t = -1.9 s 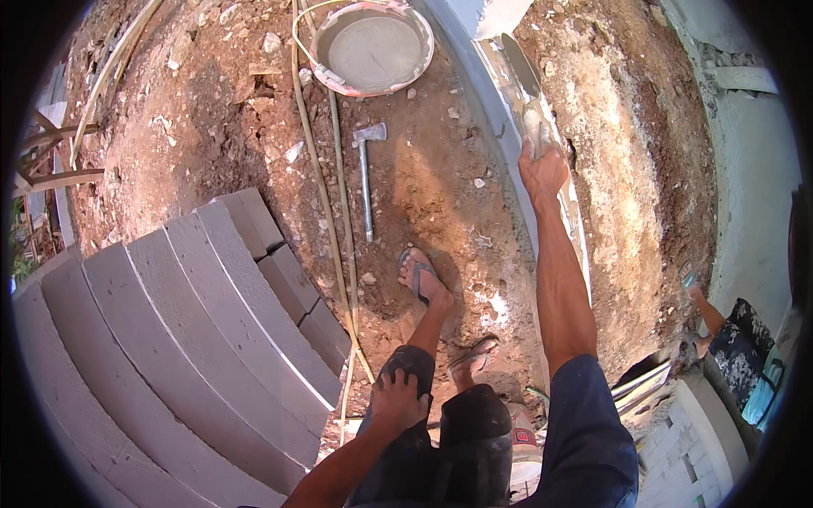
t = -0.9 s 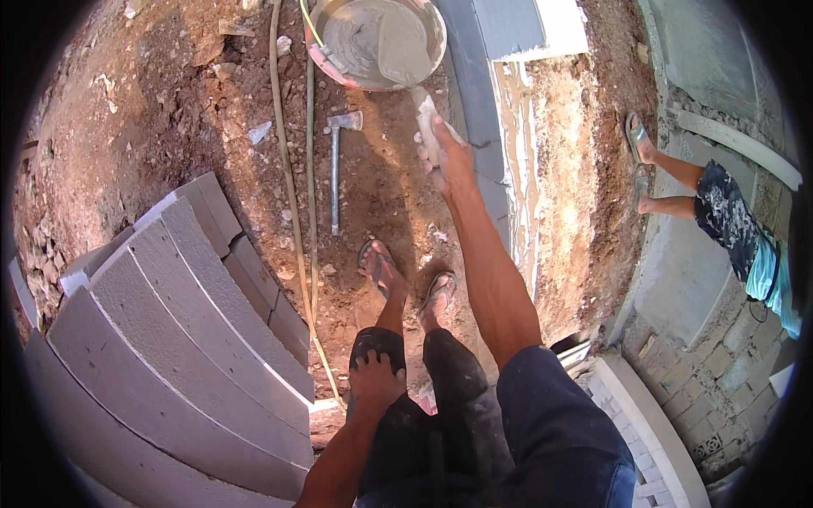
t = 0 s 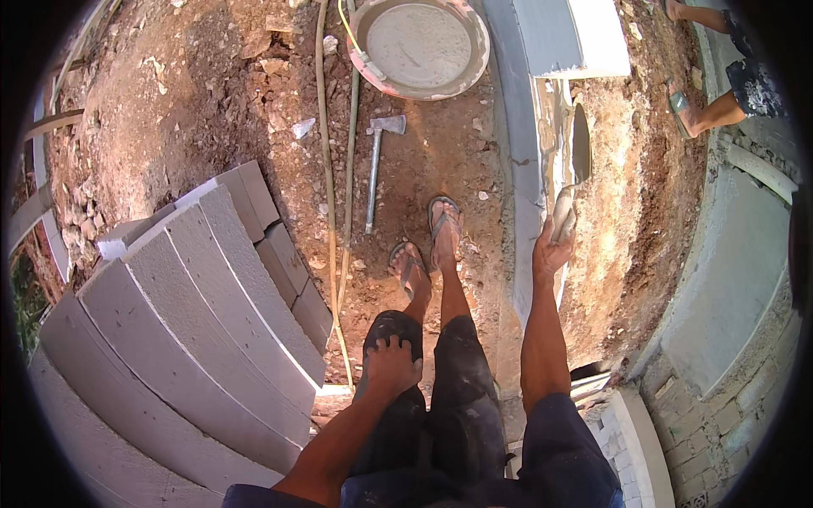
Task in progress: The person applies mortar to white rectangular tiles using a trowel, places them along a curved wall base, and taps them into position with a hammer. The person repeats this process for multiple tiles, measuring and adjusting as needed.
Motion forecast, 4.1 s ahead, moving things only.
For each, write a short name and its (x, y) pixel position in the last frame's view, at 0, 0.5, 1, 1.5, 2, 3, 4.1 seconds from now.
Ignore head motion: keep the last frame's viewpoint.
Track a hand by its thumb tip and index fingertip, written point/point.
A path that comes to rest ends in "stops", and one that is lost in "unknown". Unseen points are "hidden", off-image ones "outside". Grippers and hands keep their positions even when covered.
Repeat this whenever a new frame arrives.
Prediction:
mortar trowel with wooden handle: (577, 168) (470, 82) (326, 109) (421, 99) stops
bunch of long metal nails: hidden hidden (62, 358) (38, 337) (52, 364) (112, 465) (473, 175)
left hand: (419, 363)/(401, 347) (432, 343)/(413, 333) (363, 485)/(372, 473) outside/(268, 506) outside/(274, 504) outside (323, 328)/(306, 331)
right hand: (547, 216)/(568, 223) (479, 135)/(496, 128) (141, 253)/(166, 226) unknown

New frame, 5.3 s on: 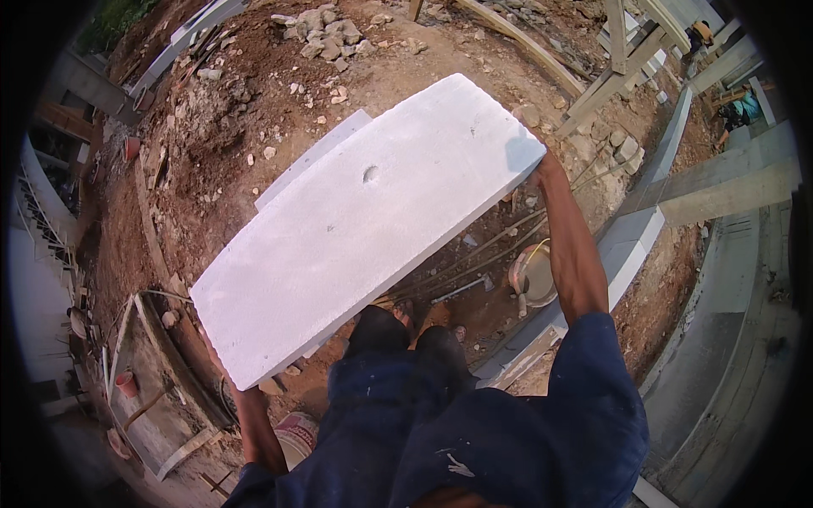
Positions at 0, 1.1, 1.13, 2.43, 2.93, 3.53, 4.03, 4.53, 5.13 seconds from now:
mortar trowel with wooden handle: (522, 295) (522, 295) (522, 295) (522, 295) (528, 289) (533, 296) (564, 302) (542, 265) (498, 307)
white rectangular concrete block: (366, 222) (491, 390) (489, 387) (463, 304) (484, 291) (497, 273) (506, 272) (508, 274) (502, 266)
left hand: (200, 331)/(216, 307) (291, 407)/(308, 397) (298, 405)/(313, 396) (451, 342)/(415, 335) (462, 326)/(457, 282) (479, 308)/(470, 256) (494, 303)/(471, 251) (489, 302)/(473, 250) (479, 295)/(466, 242)
right hand: (517, 111)/(491, 122) (613, 348)/(591, 344) (606, 344)/(585, 342) (484, 287)/(479, 290) (511, 296)/(527, 299) (525, 304)/(526, 307) (560, 323)/(556, 323) (570, 282)/(571, 266) (499, 333)/(507, 321)

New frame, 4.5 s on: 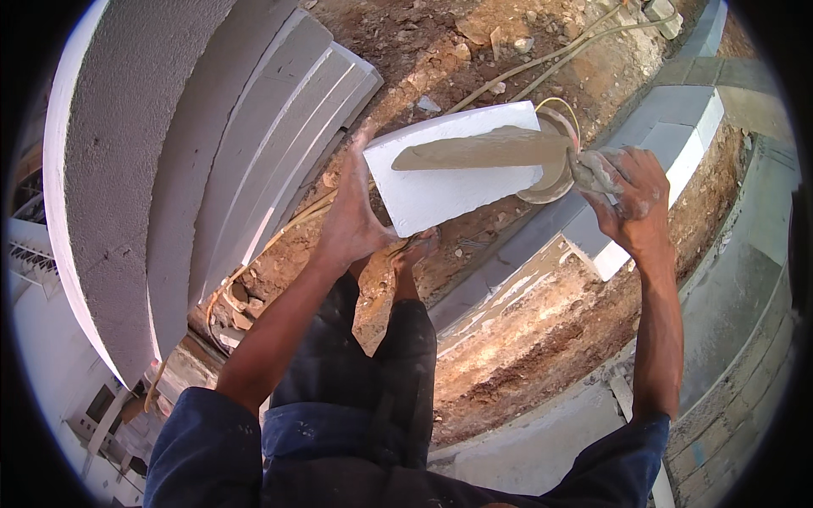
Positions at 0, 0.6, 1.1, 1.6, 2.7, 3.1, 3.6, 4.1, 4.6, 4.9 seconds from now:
mortar trowel with wooden handle: (527, 151) (449, 226) (463, 212) (549, 179) (501, 113) (548, 146) (546, 175) (531, 177) stops
white rectangular concrete block: (451, 171) (437, 154) (423, 160) (406, 156) (419, 142) (402, 135) (392, 142) (408, 152) (429, 171) (408, 189)
left hand: (415, 230)/(362, 132) (395, 216)/(348, 118) (395, 217)/(358, 128) (354, 195)/(342, 150) (371, 200)/(331, 123) (357, 198)/(324, 124) (356, 200)/(322, 138) (338, 146)/(357, 128) (370, 229)/(335, 185) (355, 192)/(345, 181)
right hand: (591, 194)/(594, 161) (457, 270)/(466, 254) (508, 294)/(489, 266) (543, 194)/(549, 197) (581, 151)/(575, 117) (569, 170)/(572, 149) (534, 202)/(546, 206) (464, 172)/(471, 110) (473, 116)/(467, 110) (455, 157)/(452, 121)

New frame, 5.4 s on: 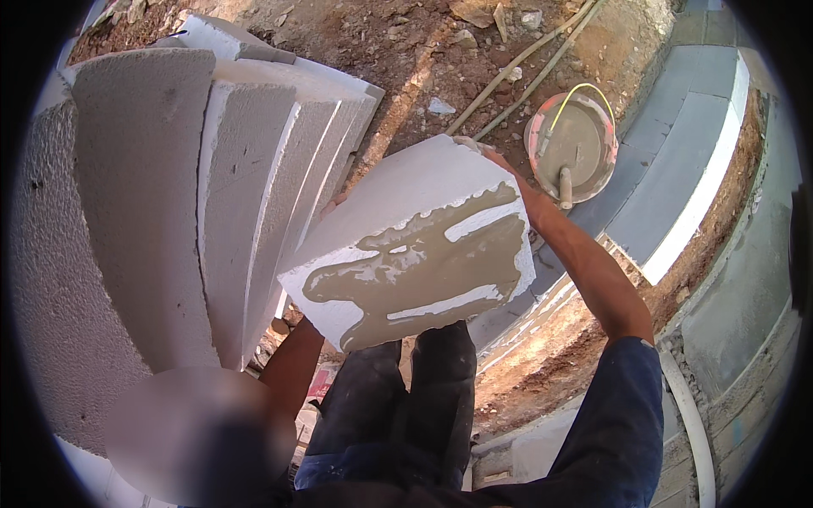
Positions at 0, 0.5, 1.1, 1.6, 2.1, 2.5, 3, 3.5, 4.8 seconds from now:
white rectangular concrete block: (406, 248) (391, 274) (382, 252) (509, 328) (587, 416) (561, 359) (567, 329) stops
left hand: (337, 204)/(357, 201) (334, 250)/(352, 243) (360, 268)/(369, 252) (455, 351)/(466, 327) (483, 366)/(496, 335) (379, 323)/(373, 292) (388, 336)/(385, 306) stops
right hand: (467, 213)/(458, 150) (454, 240)/(457, 179) (447, 311)/(506, 276) (470, 454)/(545, 414) (539, 457)/(577, 457) (538, 385)/(568, 386) (539, 353)/(576, 355) (541, 342)/(578, 349) (543, 339)/(572, 349)

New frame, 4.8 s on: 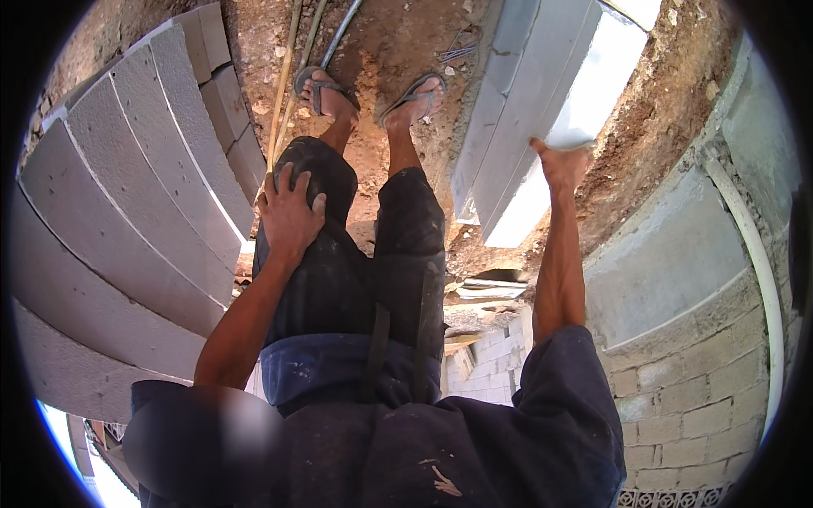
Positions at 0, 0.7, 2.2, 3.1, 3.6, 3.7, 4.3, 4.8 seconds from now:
white rectangular concrete block: (559, 114) (547, 92) (531, 119) (529, 112) (519, 114) stops
metal-handled hatchet hammer: (343, 28) (343, 28) (599, 189) (573, 116) (553, 200) (545, 206) (472, 255) (481, 257)
left hand: (318, 199)/(303, 173) (316, 199)/(301, 180) (519, 121)/(553, 152) (520, 122)/(546, 148) (519, 109)/(549, 143) (519, 110)/(549, 141) (516, 100)/(553, 136) (512, 98)/(553, 136)
right hand: (530, 143)/(581, 151) (471, 78)/(489, 81) (559, 206)/(554, 201) (550, 131)/(543, 130) (531, 218)/(526, 215) (520, 228)/(518, 223) (461, 259)/(458, 255) (473, 257)/(468, 252)

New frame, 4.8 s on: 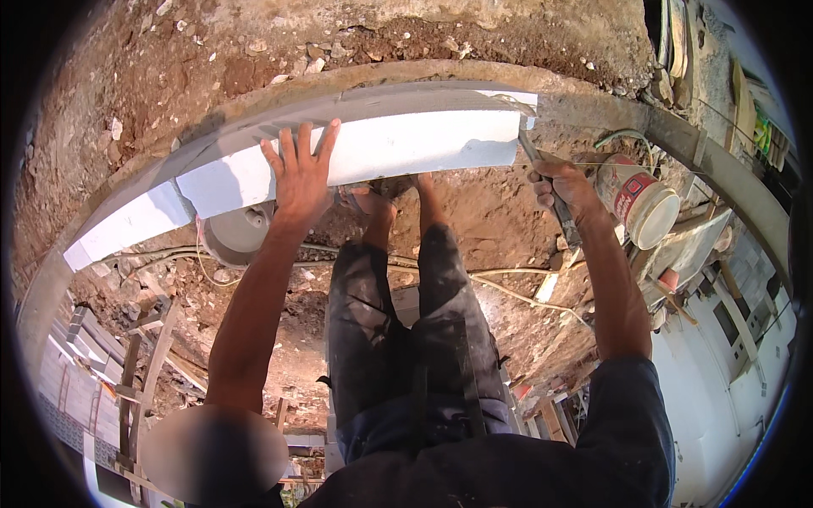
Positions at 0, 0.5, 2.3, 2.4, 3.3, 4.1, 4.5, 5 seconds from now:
white rectangular concrete block: (343, 149) (343, 150) (391, 135) (392, 133) (411, 126) (331, 119) (325, 127) (373, 132)
metal-handled hatchet hammer: (536, 163) (546, 165) (523, 119) (521, 113) (499, 96) (273, 120) (283, 114) (611, 161)
left hand: (320, 182)/(333, 121) (313, 180)/(332, 122) (361, 133)/(358, 138) (358, 132)/(357, 137) (344, 131)/(346, 132) (367, 114)/(363, 126) (363, 122)/(359, 126) (353, 135)/(354, 143)
right hand: (543, 161)/(537, 165) (555, 173)/(546, 172) (546, 147)/(557, 142) (545, 132)/(558, 127) (522, 111)/(534, 96) (302, 112)/(320, 88) (309, 113)/(321, 80) (615, 156)/(605, 168)

